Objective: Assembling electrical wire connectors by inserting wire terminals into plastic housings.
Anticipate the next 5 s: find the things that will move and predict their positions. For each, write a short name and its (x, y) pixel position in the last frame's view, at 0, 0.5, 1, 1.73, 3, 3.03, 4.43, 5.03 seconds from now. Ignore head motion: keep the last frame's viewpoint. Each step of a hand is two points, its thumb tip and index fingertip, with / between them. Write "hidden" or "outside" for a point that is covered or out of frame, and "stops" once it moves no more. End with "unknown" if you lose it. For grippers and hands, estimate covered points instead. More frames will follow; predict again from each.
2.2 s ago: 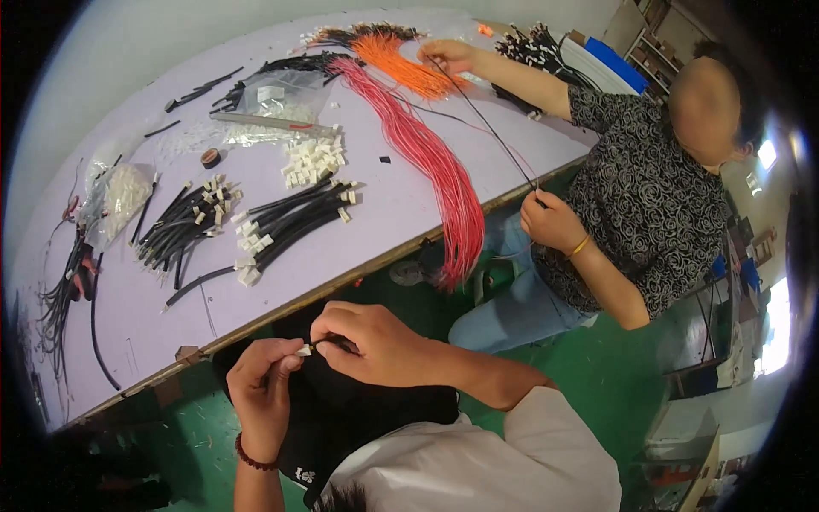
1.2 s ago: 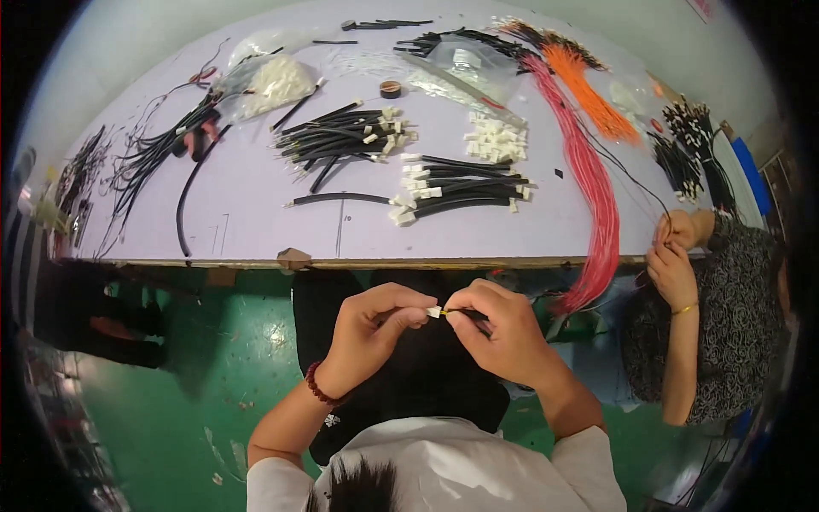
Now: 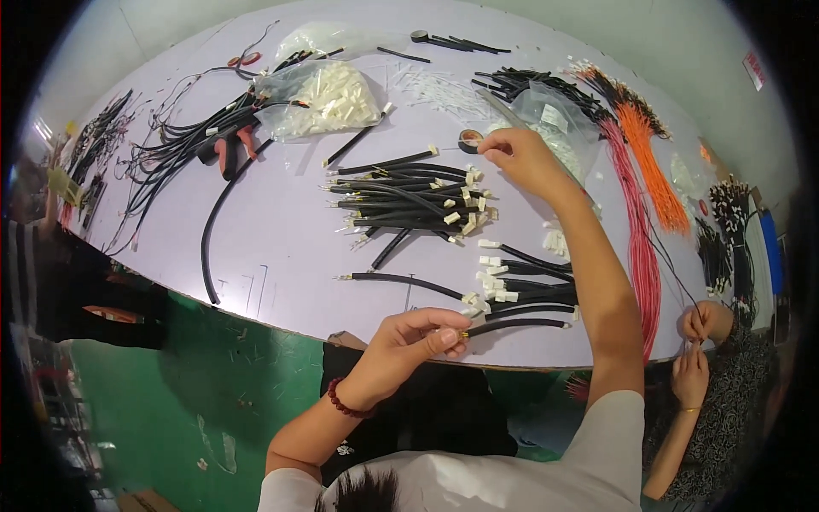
short black sleeved cable with white connectors: (514, 323) (509, 314) (512, 313) (513, 310) (528, 439) (526, 442) (505, 475) (507, 426)
small white plastic clip: hidden hidden hidden (467, 173) (538, 403) (535, 406) (485, 438) (497, 427)
left hand: (452, 334)/(466, 325) (439, 329)/(454, 318) (438, 328)/(453, 320) (437, 329)/(451, 319) (519, 409)/(526, 394) (519, 411)/(526, 396) (478, 425)/(479, 429) (482, 418)/(488, 393)
right hand: (488, 156)/(483, 152) (544, 148)/(540, 141) (537, 154)/(532, 149) (472, 171)/(469, 166) (539, 410)/(543, 396) (537, 412)/(541, 399) (487, 443)/(495, 434) (496, 433)/(508, 423)

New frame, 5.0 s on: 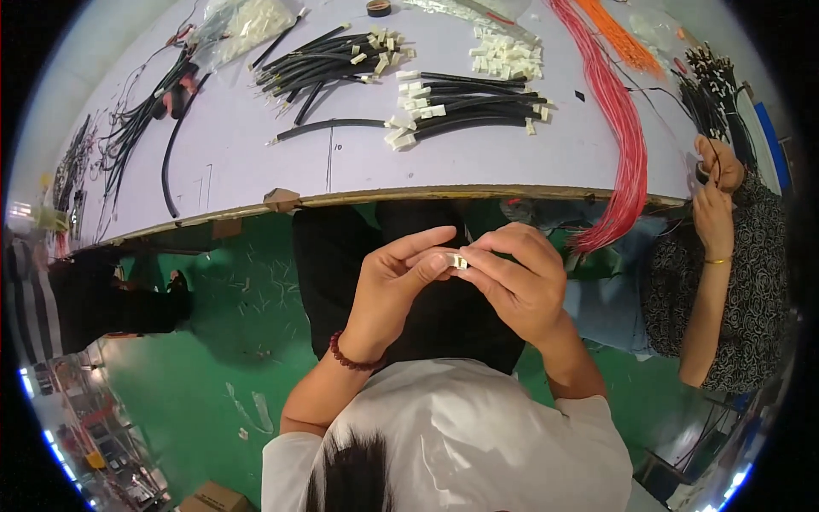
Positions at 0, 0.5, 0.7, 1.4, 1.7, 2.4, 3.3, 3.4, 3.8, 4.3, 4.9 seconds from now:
short black sleeved cable with white connectors: (466, 251) (467, 257) (469, 256) (507, 127) (466, 91) (465, 82) stops
short black sleeved cable with bare terminals: (333, 123) (333, 123) (333, 123) (333, 123) (333, 123) (266, 137) (447, 246) (449, 245) (455, 235) (459, 248) (473, 244)
small white plastic clip: (461, 262) (472, 279) (473, 279) hidden hidden hidden hidden hidden hidden hidden hidden
left hand: (442, 257)/(448, 230) (454, 277)/(457, 268) (460, 274)/(459, 269) (387, 224)/(387, 200) (312, 190)/(307, 171) (219, 161)/(215, 153) (379, 224)/(389, 219) (383, 225)/(391, 220) (399, 234)/(405, 221) (402, 229)/(407, 215) (416, 244)/(408, 218)
right hand: (465, 274)/(471, 253) (472, 292)/(477, 270) (474, 292)/(478, 268) (492, 141)/(493, 123) (450, 87)/(452, 79) (341, 144)/(328, 108) (420, 248)/(416, 221) (421, 251)/(418, 224) (432, 237)/(427, 226) (433, 232)/(432, 220) (444, 243)/(439, 233)

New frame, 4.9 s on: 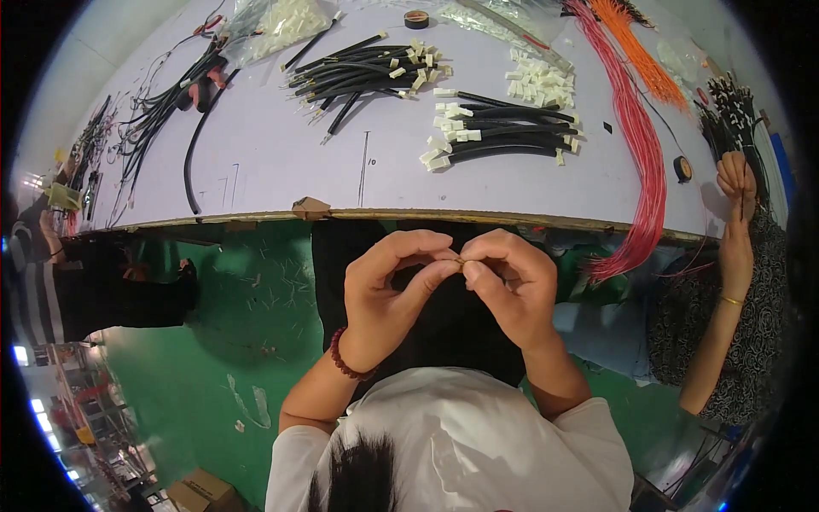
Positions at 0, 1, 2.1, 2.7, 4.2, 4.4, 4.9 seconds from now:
short black sleeved cable with bare terminals: (499, 271) (484, 282) (579, 231) (570, 242) (495, 295) (494, 292) (496, 307)
left hand: (444, 267)/(440, 242) (431, 257)/(429, 257) (506, 73)/(508, 64) (488, 80)/(504, 75) (452, 272)/(463, 277) (462, 279)/(468, 277) (458, 290)/(462, 280)
right hand: (472, 268)/(468, 259) (454, 267)/(463, 259) (573, 204)/(570, 206) (562, 214)/(561, 216) (489, 303)/(487, 300) (493, 299)/(490, 296) (496, 290)/(491, 287)

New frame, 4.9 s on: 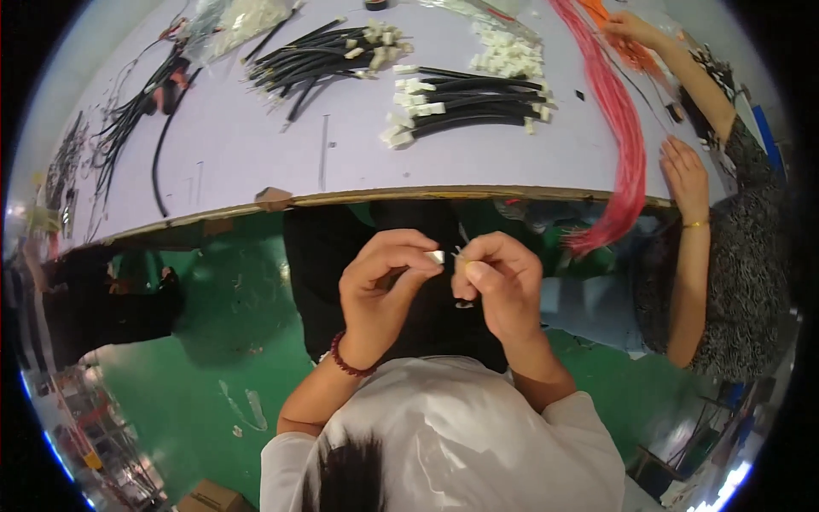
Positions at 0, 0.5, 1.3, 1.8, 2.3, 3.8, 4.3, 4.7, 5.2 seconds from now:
short black sleeved cable with bare terminals: (472, 284) (479, 284) (500, 276) (483, 276) (477, 273) (497, 254) (466, 141) (441, 106) (438, 109)
white plastic connector housing: (435, 257) (429, 256) (450, 272) (430, 270) (434, 268) (437, 248) (383, 156) (373, 129) (371, 135)
left hand: (433, 270)/(435, 259) (431, 270)/(414, 220) (445, 280)/(459, 229) (425, 274)/(427, 231) (428, 273)/(432, 233) (430, 260)/(425, 209) (400, 163)/(401, 146) (379, 129)/(386, 117) (380, 140)/(388, 125)
right hand: (472, 267)/(467, 264) (466, 273)/(465, 273) (469, 276)/(470, 276) (457, 283)/(454, 274) (457, 273)/(463, 270) (466, 256)/(466, 249) (471, 156)/(470, 136) (453, 104)/(449, 100) (415, 24)/(412, 22)

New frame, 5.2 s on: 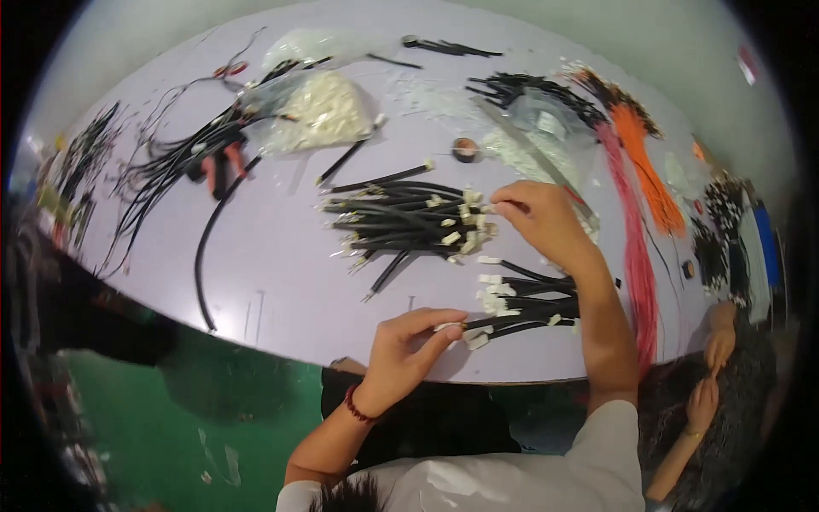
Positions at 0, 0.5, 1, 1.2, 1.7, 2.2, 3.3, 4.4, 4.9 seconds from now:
short black sleeved cable with bare terminals: (512, 319) (517, 326) (512, 328) (515, 327) (519, 328) (490, 322) (467, 340) (474, 351) (471, 351)
white plastic connector housing: (448, 328) (447, 335) (443, 333) (445, 333) (449, 335) (428, 323) hidden hidden hidden
small clear bag of white clips: (678, 177) (678, 177) (678, 177) (678, 177) (678, 177) (678, 177) (663, 167) (662, 180) (655, 181)
left hand: (456, 336)/(464, 320) (452, 341)/(459, 325) (449, 338)/(456, 324) (450, 339)/(456, 323) (458, 341)/(465, 327) (438, 326)/(440, 314) (414, 342)/(419, 329) (423, 334)/(422, 324) (424, 333)/(418, 328)
right hand: (503, 208)/(499, 202) (565, 165)/(562, 159) (560, 135)/(556, 125) (504, 159)/(496, 142) (428, 198)/(414, 181) (474, 169)/(467, 160) (675, 162)/(672, 165) (658, 175)/(663, 169) (656, 180)/(664, 185)

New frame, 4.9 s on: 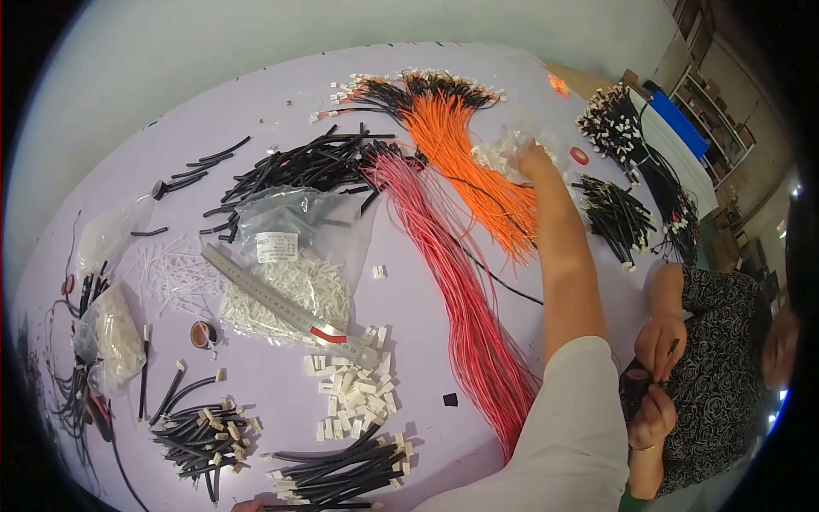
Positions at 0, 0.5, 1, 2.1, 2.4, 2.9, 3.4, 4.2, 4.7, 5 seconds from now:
short black sleeved cable with bare terminals: (320, 506) (331, 501) (327, 504) (322, 484) (327, 488) stops
handful of small white plastic clips: hidden hidden hidden (380, 303) (293, 355) (265, 333) (254, 389) stops
small clear bag of white clips: (512, 152) (527, 149) (496, 159) (513, 209) stops
left hand: outside/(262, 505) (269, 509)/(267, 504) outside/(267, 503) (272, 495)/(270, 485) (279, 498)/(276, 487) (279, 501)/(275, 490) (279, 504)/(278, 494) stops
right hand: (513, 150)/(527, 148) (522, 157)/(512, 146) (512, 154)/(517, 142) (382, 236)/(368, 245) (290, 289)/(282, 303) (267, 310)/(278, 307) (280, 343)/(272, 328) (299, 385)/(302, 379) (295, 391)/(295, 384) (295, 387)/(294, 380)

